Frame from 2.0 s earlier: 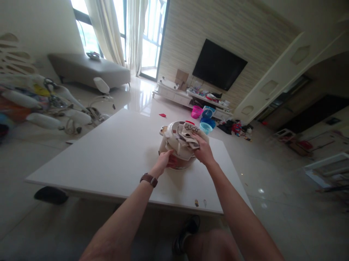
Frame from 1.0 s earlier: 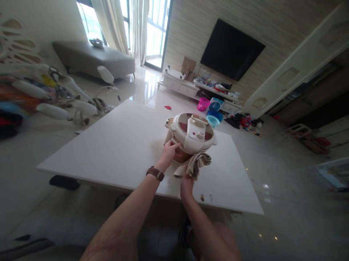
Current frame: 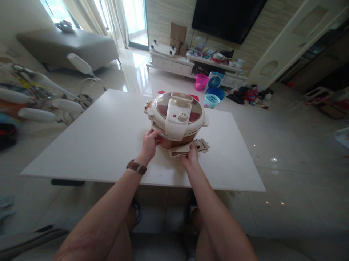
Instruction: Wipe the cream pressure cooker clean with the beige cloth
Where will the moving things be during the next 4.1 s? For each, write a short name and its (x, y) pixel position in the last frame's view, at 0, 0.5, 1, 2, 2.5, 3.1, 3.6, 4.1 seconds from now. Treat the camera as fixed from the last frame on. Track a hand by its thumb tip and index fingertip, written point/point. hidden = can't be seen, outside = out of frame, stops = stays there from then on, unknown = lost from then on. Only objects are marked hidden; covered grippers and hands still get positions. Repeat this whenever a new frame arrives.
beige patterned cloth: (190, 149) (189, 144) (190, 143) (191, 150) (187, 151) (198, 142) (194, 144) (200, 138)
right hand: (190, 143)/(187, 140) (184, 146)/(186, 142) (176, 149)/(175, 144) (193, 145)/(191, 141) (187, 147)/(184, 142) (196, 139)/(196, 135) (185, 144)/(189, 141) (190, 141)/(195, 136)

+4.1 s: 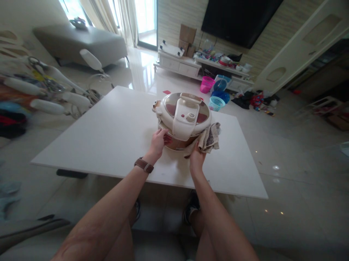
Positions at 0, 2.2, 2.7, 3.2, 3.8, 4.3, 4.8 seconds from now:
beige patterned cloth: (206, 140) (200, 146) (227, 142) (190, 158) (167, 140) (173, 144) (167, 141)
left hand: (168, 130)/(167, 133) (169, 131)/(168, 133) (162, 126)/(163, 142) (180, 148)/(183, 146) (159, 138)/(161, 135) (168, 146)/(169, 139) (160, 140)/(159, 136)
right hand: (196, 142)/(201, 137) (196, 143)/(196, 142) (229, 142)/(232, 138) (199, 146)/(199, 141) (219, 133)/(215, 130) (221, 134)/(215, 130) (214, 145)/(208, 150)

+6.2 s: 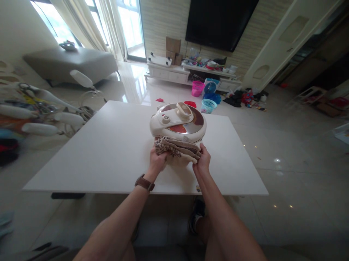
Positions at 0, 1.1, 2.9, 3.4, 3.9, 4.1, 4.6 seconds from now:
beige patterned cloth: (177, 149) (126, 140) hidden (152, 139) (155, 141) (157, 142) (158, 142)
left hand: (170, 151)/(169, 146) (123, 139)/(121, 137) unknown
right hand: (200, 142)/(200, 150) (187, 148)/(187, 153) (187, 147)/(185, 154) stops

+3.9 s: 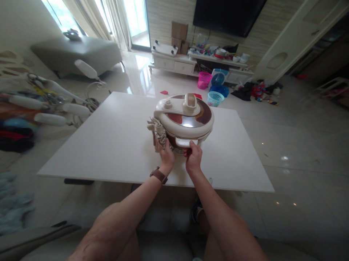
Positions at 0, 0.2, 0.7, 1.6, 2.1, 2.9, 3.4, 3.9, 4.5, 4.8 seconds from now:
left hand: (165, 137)/(161, 131) (174, 140)/(162, 130) stops

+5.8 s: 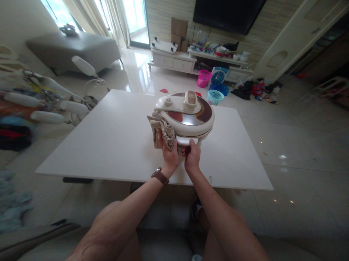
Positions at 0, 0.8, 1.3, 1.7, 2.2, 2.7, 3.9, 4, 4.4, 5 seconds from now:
beige patterned cloth: (161, 132) (161, 132) (161, 132) (161, 132) (161, 132) (161, 132) (161, 132) (161, 132) (161, 132) (176, 125)
right hand: (192, 138)/(185, 147) (192, 138)/(185, 147) (192, 138)/(185, 147) (192, 138)/(185, 147) (192, 138)/(185, 147) (192, 138)/(185, 147) (192, 138)/(185, 147) (192, 138)/(185, 147) (192, 138)/(185, 147) (212, 138)/(203, 144)

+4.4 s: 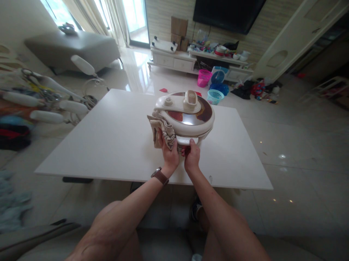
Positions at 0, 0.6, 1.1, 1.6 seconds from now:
beige patterned cloth: (161, 132) (176, 125) (169, 118) (157, 136)
left hand: (174, 139)/(161, 128) (191, 145)/(191, 131) (183, 133)/(178, 117) (161, 137)/(163, 135)
right hand: (192, 138)/(185, 147) (212, 138)/(203, 144) (210, 140)/(205, 144) (210, 140)/(206, 143)

